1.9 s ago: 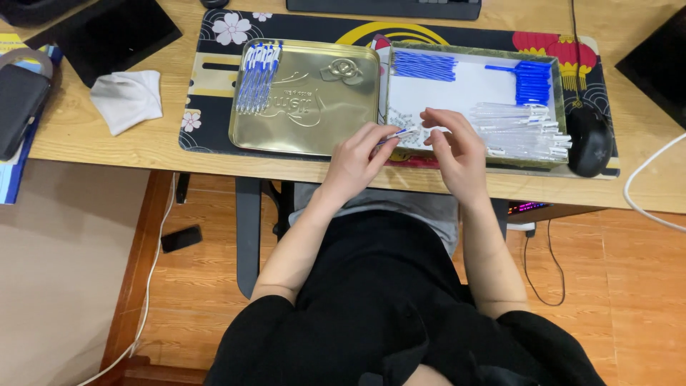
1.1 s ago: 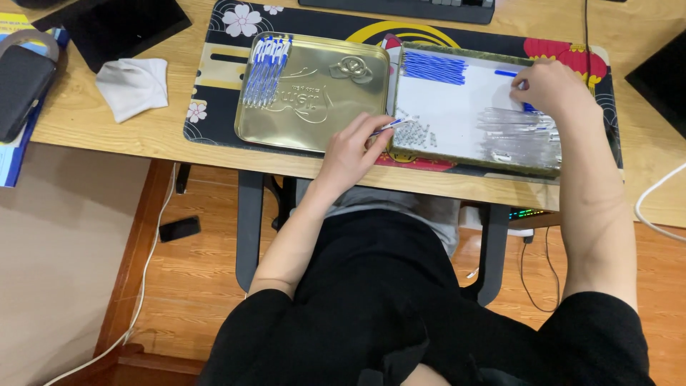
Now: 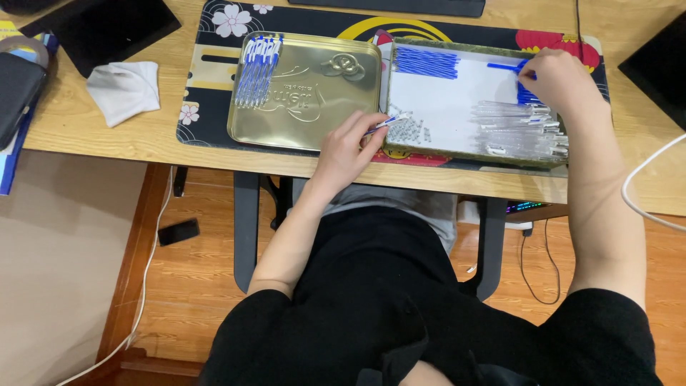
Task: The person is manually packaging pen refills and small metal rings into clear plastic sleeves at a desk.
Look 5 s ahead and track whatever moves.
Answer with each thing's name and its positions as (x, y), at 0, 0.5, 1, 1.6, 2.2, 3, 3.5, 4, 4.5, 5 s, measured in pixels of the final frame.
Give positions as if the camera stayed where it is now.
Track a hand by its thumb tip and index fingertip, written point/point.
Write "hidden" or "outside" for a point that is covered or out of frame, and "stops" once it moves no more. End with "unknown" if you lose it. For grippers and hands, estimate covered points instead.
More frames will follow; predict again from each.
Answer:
clear pen barrel with white clip: (374, 128) (374, 129) (374, 128) (383, 153) (382, 153) (383, 153) (372, 155) (374, 155) (374, 155) (384, 162)
blue pen plunger: (524, 66) (524, 68) (528, 64) (423, 146) (430, 150) (433, 142) (415, 148) (415, 146) (412, 147) (411, 153)
left hand: (384, 132)/(386, 119) (385, 133)/(387, 121) (384, 133)/(386, 119) (405, 159)/(406, 142) (401, 158)/(402, 147) (405, 155)/(411, 139) (404, 154)/(396, 147) (405, 155)/(396, 148) (405, 155)/(397, 147) (401, 160)/(406, 146)
right hand: (525, 77)/(525, 81) (523, 76)/(524, 79) (536, 66)/(531, 66) (432, 144)/(423, 116) (421, 159)/(423, 145) (434, 142)/(433, 137) (428, 149)/(433, 145) (429, 146)/(430, 141) (423, 147)/(427, 141) (410, 155)/(409, 147)

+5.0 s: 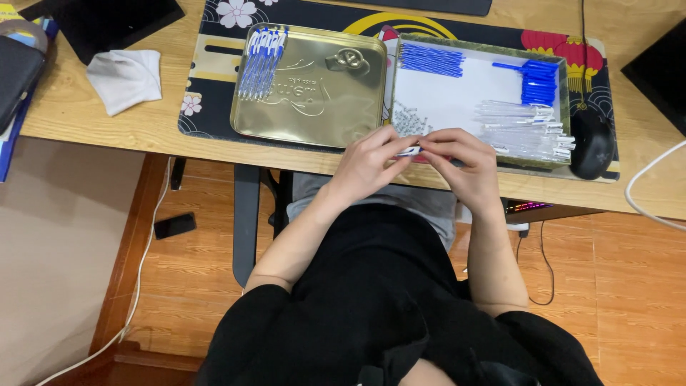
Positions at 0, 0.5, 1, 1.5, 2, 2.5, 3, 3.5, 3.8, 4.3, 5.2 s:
clear pen barrel with white clip: (392, 158) (389, 148) (346, 108) (337, 108) (349, 104) (355, 103) (354, 105) (305, 81) (252, 33) hidden hidden
blue pen plunger: (420, 149) (385, 120) (344, 86) (320, 74) (313, 79) (316, 82) (317, 79) (305, 38) hidden hidden hidden
black computer mouse: (591, 143) (591, 143) (591, 143) (585, 134) (595, 138) (593, 139) (596, 140) (602, 144) (601, 141) (595, 143) (602, 151)
left hand: (409, 157)/(415, 142) (405, 149)/(414, 130) (352, 107)/(360, 86) (328, 90)/(341, 79) (330, 91)/(331, 81) (334, 92)/(335, 84) (340, 92)/(335, 78) (309, 58)/(310, 52) (264, 31)/(255, 33) (272, 33)/(254, 29) (360, 99)/(365, 97)
right hand: (419, 151)/(418, 143) (422, 147)/(418, 128) (620, 123)/(616, 113) (582, 143)/(600, 121) (584, 144)/(608, 125) (584, 150)/(604, 127) (585, 148)/(610, 126) (606, 140)/(627, 131) (604, 140)/(621, 130) (612, 133)/(627, 136) (474, 96)/(472, 83)

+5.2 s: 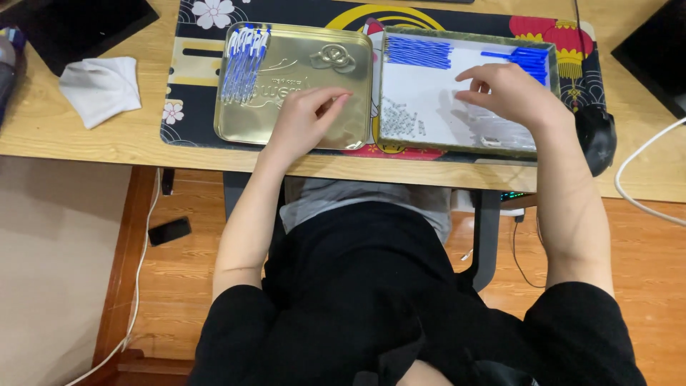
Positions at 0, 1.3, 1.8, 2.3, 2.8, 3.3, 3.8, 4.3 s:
clear pen barrel with white clip: hidden hidden hidden (455, 125) (374, 136) (352, 121) stops
left hand: (345, 101)/(351, 98) (432, 270)/(457, 250) outside (451, 247)/(493, 211) (389, 141)/(388, 121) (358, 128)/(352, 113) (361, 132)/(355, 118) (360, 131)/(356, 119)
right hand: (463, 91)/(461, 77) (490, 80)/(492, 82) (481, 75)/(476, 68) (466, 125)/(468, 114) (417, 146)/(421, 134) (417, 126)/(413, 120) (411, 124)/(408, 117) (412, 117)/(411, 111)

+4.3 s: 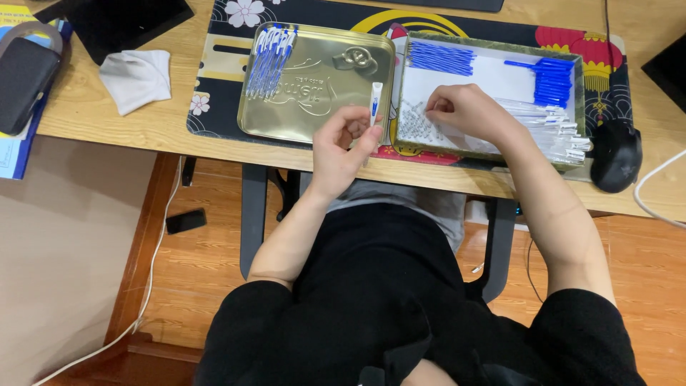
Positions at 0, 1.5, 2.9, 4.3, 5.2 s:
clear pen barrel with white clip: (373, 118) (388, 120) (419, 143) (413, 130) (408, 125)
left hand: (378, 127)/(375, 115) (390, 132)/(394, 116) (414, 153)/(421, 148) (401, 136)/(424, 119) (403, 135)/(419, 115)
right hand: (430, 118)/(429, 112) (433, 118)/(433, 113) (446, 120)/(440, 125) (452, 112)/(454, 109) (634, 125)/(631, 119)

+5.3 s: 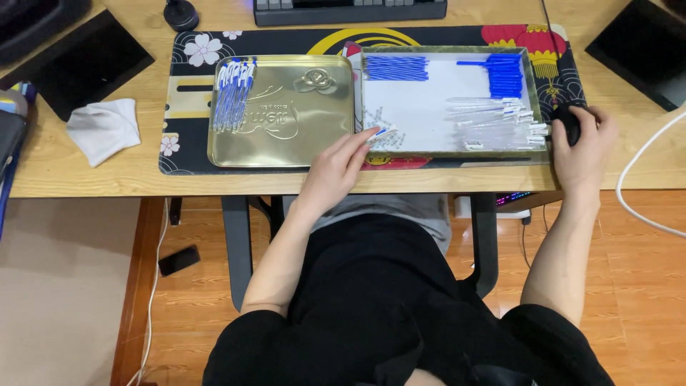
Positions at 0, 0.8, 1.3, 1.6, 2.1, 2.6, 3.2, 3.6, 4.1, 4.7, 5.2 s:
black computer mouse: (566, 128) (557, 109) (559, 107) (555, 128) stops
clear pen barrel with white clip: (370, 139) (368, 137) (366, 140) (350, 132) (350, 138) (350, 136) (334, 131) (347, 145) (344, 147) (347, 152) (351, 159)
thin blue ink refill: hidden hidden hidden hidden hidden hidden (395, 119) (395, 137) (389, 131) (419, 131) (420, 131)
left hand: (366, 149)/(378, 129) (364, 150)/(376, 130) (364, 150)/(376, 132) (351, 142)/(355, 124) (353, 152)/(356, 134) (354, 151)/(357, 134) (343, 134)/(346, 115) (367, 149)/(365, 137) (358, 148)/(363, 139) (363, 150)/(367, 134) (367, 157)/(378, 139)
right hand: (562, 118)/(575, 107) (548, 119)/(567, 93) (553, 113)/(572, 91) (525, 81)/(518, 74) (397, 85)/(394, 77) (393, 73)/(392, 71) (399, 117)/(388, 101) (390, 141)/(378, 136) (399, 135)/(392, 126) (409, 135)/(397, 130) (414, 130)/(408, 127)

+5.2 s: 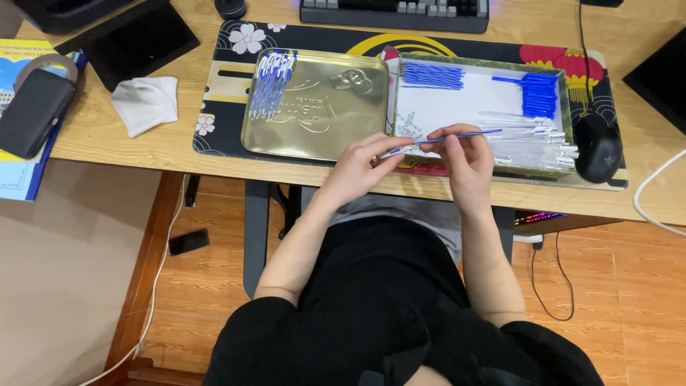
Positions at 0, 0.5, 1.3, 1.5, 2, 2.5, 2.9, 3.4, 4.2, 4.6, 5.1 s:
clear pen barrel with white clip: (385, 155) (385, 152) (388, 156) (386, 153) (385, 151) (381, 151) (387, 153) (393, 163) (387, 163) (387, 163) (399, 158)
thin blue ink refill: (456, 136) (435, 143) (431, 141) hidden hidden hidden hidden hidden hidden hidden hidden
blue pen plunger: (508, 79) (508, 79) (508, 79) (508, 79) (508, 79) (507, 75) (475, 104) (431, 148) stops
left hand: (401, 155)/(415, 139) (401, 156)/(406, 138) (406, 159)/(410, 145) (405, 157)/(410, 143) (402, 151)/(406, 140) (399, 152)/(404, 141) (402, 155)/(412, 137) (417, 163)/(420, 148) (414, 159)/(418, 149) (413, 159)/(416, 150) (407, 167)/(417, 140)
right hand: (450, 135)/(444, 131) (436, 141)/(431, 138) (450, 132)/(482, 117) (448, 140)/(445, 122) (516, 80)/(515, 81) (511, 80)/(520, 80) (473, 109)/(475, 96) (430, 148)/(432, 141) stops

